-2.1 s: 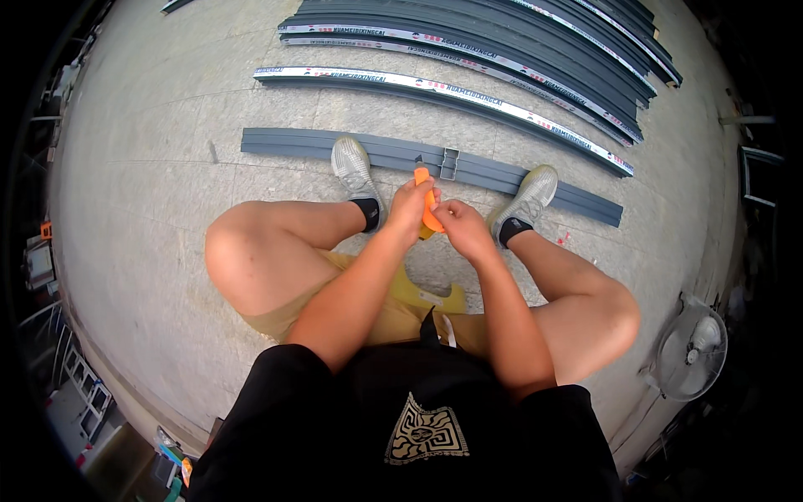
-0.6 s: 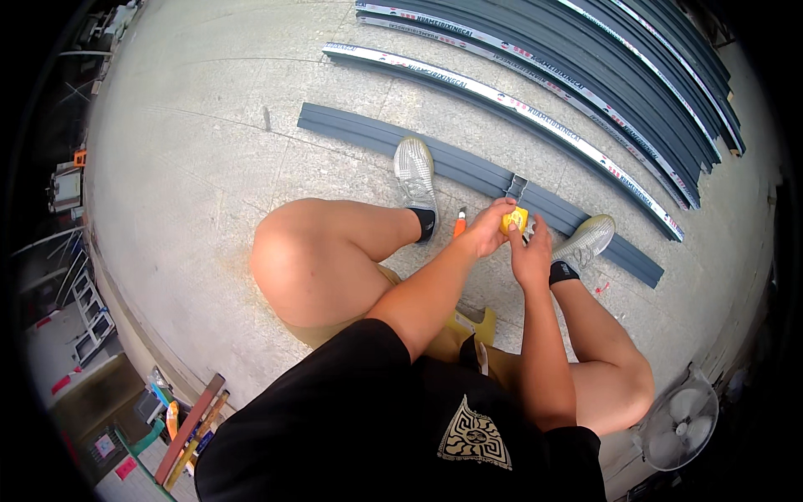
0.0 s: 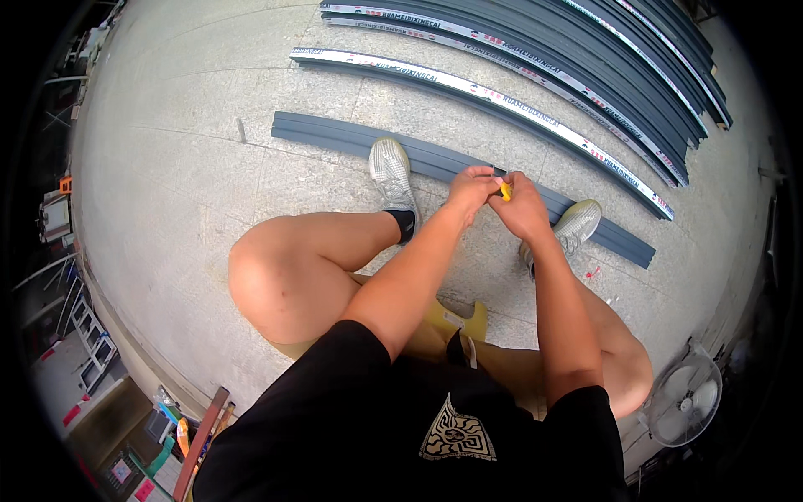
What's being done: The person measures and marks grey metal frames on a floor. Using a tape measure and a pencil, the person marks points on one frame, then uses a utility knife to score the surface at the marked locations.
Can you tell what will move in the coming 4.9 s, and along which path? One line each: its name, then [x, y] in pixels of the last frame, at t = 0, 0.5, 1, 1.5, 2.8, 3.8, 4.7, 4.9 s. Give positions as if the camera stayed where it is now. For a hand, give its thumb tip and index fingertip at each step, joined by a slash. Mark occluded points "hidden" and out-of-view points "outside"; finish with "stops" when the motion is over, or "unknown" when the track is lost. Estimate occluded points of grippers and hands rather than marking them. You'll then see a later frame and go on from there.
yellow tape measure: [506, 191] [612, 220] [574, 192] [572, 186] [555, 186] stops
left hand: [501, 176]/[492, 168] [341, 78]/[337, 81] [406, 127]/[415, 129] [403, 130]/[412, 133] [474, 201]/[481, 179] [476, 203]/[482, 188] stops
right hand: [492, 194]/[509, 181] [607, 215]/[614, 220] [560, 188]/[572, 192] [560, 180]/[569, 182] [544, 181]/[555, 183] stops

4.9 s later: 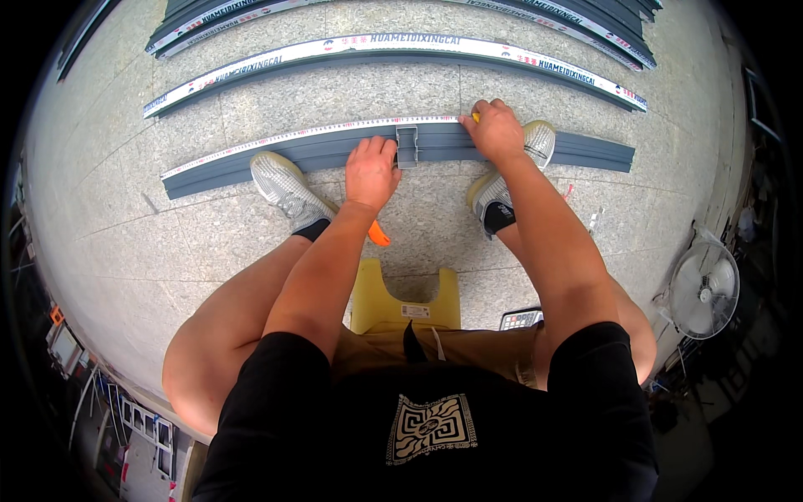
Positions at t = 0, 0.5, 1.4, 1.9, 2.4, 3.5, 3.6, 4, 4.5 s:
yellow tape measure: [477, 117] [476, 117] [477, 116] [476, 117] [476, 117] [478, 112] [478, 112] [467, 130] [440, 140]
right hand: [462, 116]/[477, 111] [462, 116]/[477, 110] [462, 116]/[476, 111] [462, 116]/[477, 110] [462, 116]/[476, 110] [461, 111]/[476, 106] [458, 111]/[476, 106] [435, 134]/[462, 129] [412, 146]/[446, 135]

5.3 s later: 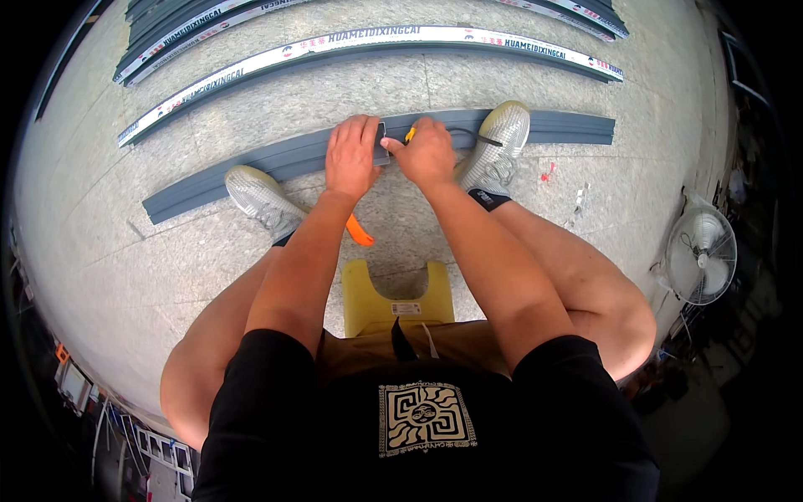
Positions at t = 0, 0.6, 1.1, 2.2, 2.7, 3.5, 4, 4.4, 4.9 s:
orange utility knife: [356, 230] [356, 230] [349, 221] [408, 186] [398, 179] [416, 128] [393, 118] [386, 120] [387, 81]
yellow tape measure: [412, 134] [409, 189] [420, 222] stops
right hand: [384, 142]/[417, 130] [393, 188]/[413, 174] [353, 243]/[344, 230] [410, 207]/[413, 187] [397, 194]/[402, 187] [427, 132]/[427, 123] [401, 103]/[404, 103] [387, 102]/[391, 99] [405, 76]/[407, 69]

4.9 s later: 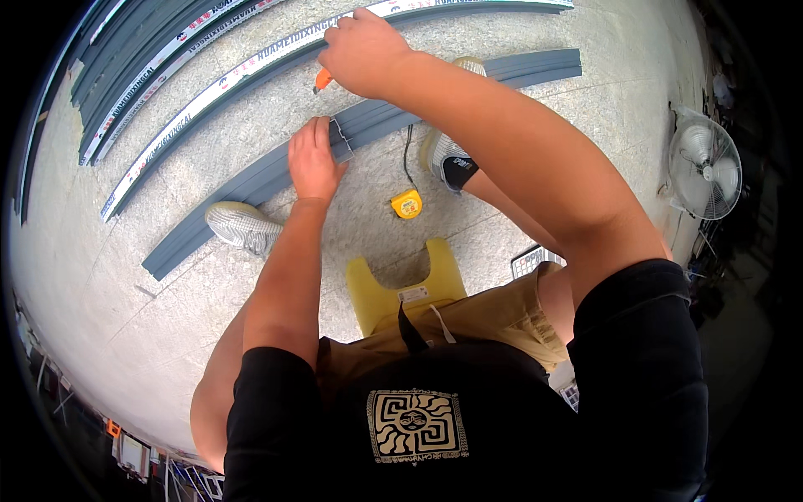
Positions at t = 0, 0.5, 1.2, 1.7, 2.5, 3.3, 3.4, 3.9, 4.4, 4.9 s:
orange utility knife: [325, 78] [390, 202] [365, 200] [365, 200] [365, 200] [365, 200] [365, 200] [355, 209] [337, 197] [339, 188]
left hand: [343, 157]/[329, 114] [343, 155]/[330, 113] [346, 153]/[330, 113] [339, 155]/[323, 113] [343, 153]/[325, 114] [378, 210]/[375, 211] [376, 197]/[385, 205] [364, 195]/[360, 202] [359, 203]/[340, 191] [357, 189]/[343, 177]
right hand: [342, 67]/[343, 59] [402, 200]/[395, 189] [353, 146]/[334, 105] [358, 144]/[339, 111] [352, 142]/[338, 115] [354, 142]/[337, 116] [358, 143]/[341, 115] [356, 152]/[337, 115] [362, 147]/[343, 111] [361, 147]/[343, 111]

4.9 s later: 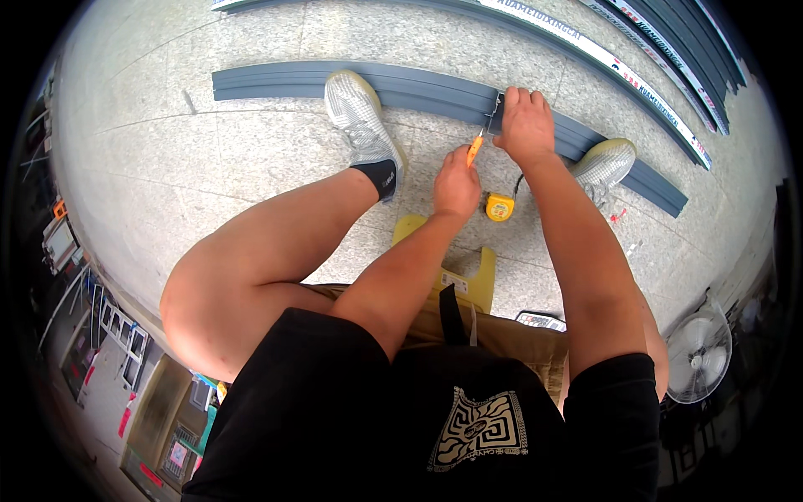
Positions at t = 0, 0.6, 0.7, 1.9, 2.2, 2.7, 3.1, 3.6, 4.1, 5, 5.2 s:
orange utility knife: [473, 152] [478, 149] [477, 148] [480, 146] [461, 178] [464, 76] [482, 80] [491, 82] [493, 83] [498, 72] [490, 84]
left hand: [471, 164]/[467, 144] [473, 165]/[470, 149] [473, 166]/[470, 151] [478, 162]/[473, 148] [459, 190]/[454, 178] [459, 79]/[455, 70] [468, 72]/[466, 66] [484, 60]/[479, 62] [487, 61]/[484, 60] [489, 45]/[483, 46] [481, 60]/[476, 60]

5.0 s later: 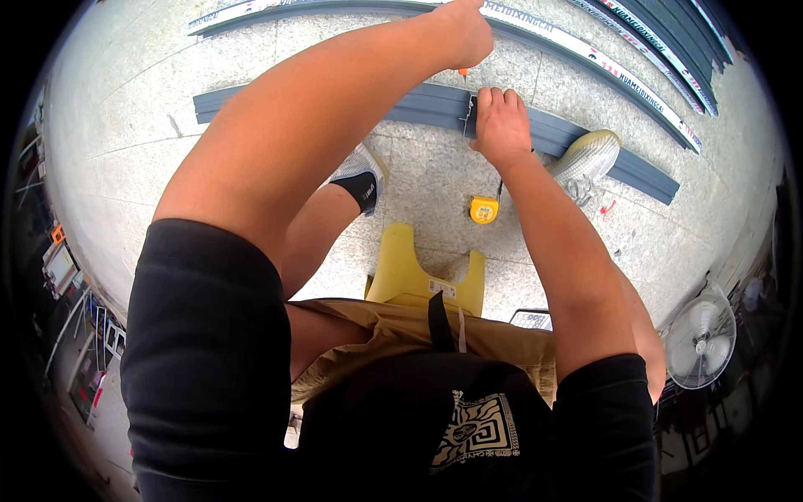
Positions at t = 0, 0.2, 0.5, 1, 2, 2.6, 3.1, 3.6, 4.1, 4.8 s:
orange utility knife: [463, 73] [456, 87] [461, 86] [463, 84] [272, 247] [399, 358] [383, 346] [385, 342] stops
small metal profile offcut: [472, 115] [467, 114] [467, 113] [465, 113] [467, 166] [448, 215] [442, 202] stops
long grey metal frame: [453, 108] [453, 108] [453, 108] [453, 108] [453, 108] [453, 108] [445, 98] [444, 94] [442, 61] [446, 58]
left hand: [455, 46]/[450, 47] [449, 62]/[443, 62] [456, 64]/[451, 64] [459, 58]/[454, 59] [249, 252]/[258, 220] [374, 357]/[386, 331] [351, 343]/[351, 334] [346, 351]/[360, 331] [347, 352]/[366, 329] [359, 340]/[349, 341]
right hand: [480, 134]/[486, 97] [476, 134]/[481, 96] [475, 135]/[482, 95] [476, 135]/[482, 93] [471, 162]/[480, 115] [456, 220]/[477, 165] [508, 129]/[512, 95] [517, 104]/[512, 85] [519, 88]/[521, 61] [525, 75]/[525, 56]

